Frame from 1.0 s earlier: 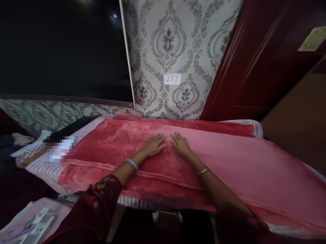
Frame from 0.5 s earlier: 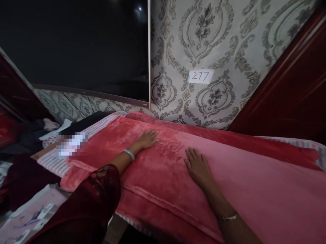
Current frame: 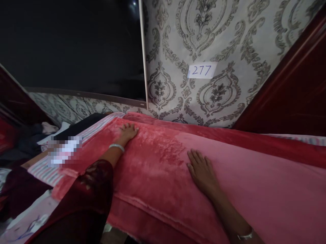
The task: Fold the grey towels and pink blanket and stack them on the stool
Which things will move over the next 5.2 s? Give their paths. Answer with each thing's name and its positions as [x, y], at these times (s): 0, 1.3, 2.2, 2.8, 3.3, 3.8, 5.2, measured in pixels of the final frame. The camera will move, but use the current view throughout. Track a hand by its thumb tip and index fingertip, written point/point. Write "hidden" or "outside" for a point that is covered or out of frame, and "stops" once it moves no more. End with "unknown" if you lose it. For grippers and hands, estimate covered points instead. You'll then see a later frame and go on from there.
right hand: [190, 164]/[187, 153] [189, 164]/[188, 153] [207, 154]/[207, 142] [197, 174]/[195, 162] [206, 234]/[201, 206] [217, 236]/[203, 212] [215, 229]/[200, 205]

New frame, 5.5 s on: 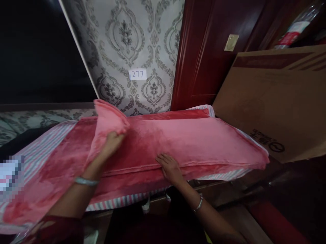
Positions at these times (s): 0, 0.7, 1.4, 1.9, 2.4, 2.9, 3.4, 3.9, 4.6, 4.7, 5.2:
pink fleece blanket: [163, 144] [165, 144] [165, 148] [167, 148] [168, 148] [166, 151] [173, 146] stops
left hand: [124, 133]/[123, 136] [143, 161]/[149, 156] [142, 168]/[151, 155] [147, 170]/[155, 157] [148, 166]/[156, 156] [150, 167]/[157, 158] [154, 169]/[157, 158] [101, 179]/[106, 167] [125, 168]/[124, 163] [117, 174]/[117, 172] [114, 174]/[116, 171]
right hand: [164, 167]/[154, 158] [157, 137]/[156, 135] [147, 123]/[149, 115] [151, 125]/[152, 119] [152, 123]/[154, 117] [152, 123]/[153, 118] [153, 128]/[155, 121] unknown

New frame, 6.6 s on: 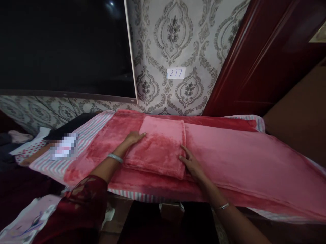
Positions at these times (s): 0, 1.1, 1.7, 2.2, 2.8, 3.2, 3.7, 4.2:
pink fleece blanket: [194, 152] [189, 152] [187, 150] [187, 151] [190, 146] stops
right hand: [178, 156]/[179, 145] [178, 129]/[181, 121] [178, 127]/[180, 118] [179, 124]/[177, 120] [165, 137]/[168, 130] [165, 139]/[169, 132] [168, 153]/[169, 141] [266, 185]/[263, 184]

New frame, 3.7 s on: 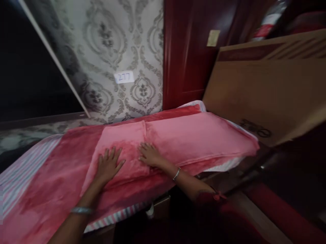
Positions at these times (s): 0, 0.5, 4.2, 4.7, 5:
left hand: [122, 161]/[119, 150] [123, 158]/[127, 152] [158, 113]/[157, 114] unknown
right hand: [138, 159]/[137, 148] [212, 152]/[210, 151] [180, 165]/[168, 159] [178, 166]/[166, 158] [177, 166]/[166, 158]

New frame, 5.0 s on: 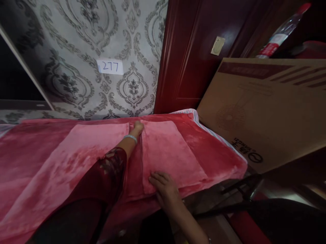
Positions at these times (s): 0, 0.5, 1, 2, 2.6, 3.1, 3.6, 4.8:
right hand: [157, 191]/[145, 178] [174, 142]/[175, 132] [169, 141]/[170, 134] [164, 131]/[166, 126] [168, 128]/[169, 124] [169, 161]/[170, 150] [169, 160]/[170, 150] [188, 156]/[186, 157]

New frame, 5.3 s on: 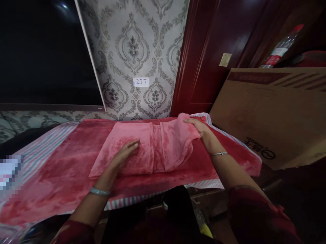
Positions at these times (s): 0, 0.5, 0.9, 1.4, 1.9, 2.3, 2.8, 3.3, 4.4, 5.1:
pink fleece blanket: [157, 146] [133, 148] [135, 149] [131, 148] [131, 147] [131, 146] [130, 148] [132, 147] [132, 149] [135, 146]
left hand: [139, 144]/[140, 141] [109, 137]/[116, 139] [120, 137]/[119, 134] [112, 143]/[111, 141] [106, 155]/[103, 151] [106, 157]/[102, 156] [101, 160]/[96, 152] [97, 171]/[105, 159] [99, 157]/[97, 150] [112, 156]/[101, 138]
right hand: [182, 121]/[181, 122] [120, 147]/[120, 139] [159, 147]/[158, 145] [160, 154]/[158, 151] [152, 171]/[150, 164] [151, 171]/[147, 169] [149, 174]/[146, 169] [153, 169]/[147, 167] [108, 179]/[106, 154] [136, 145]/[126, 127]

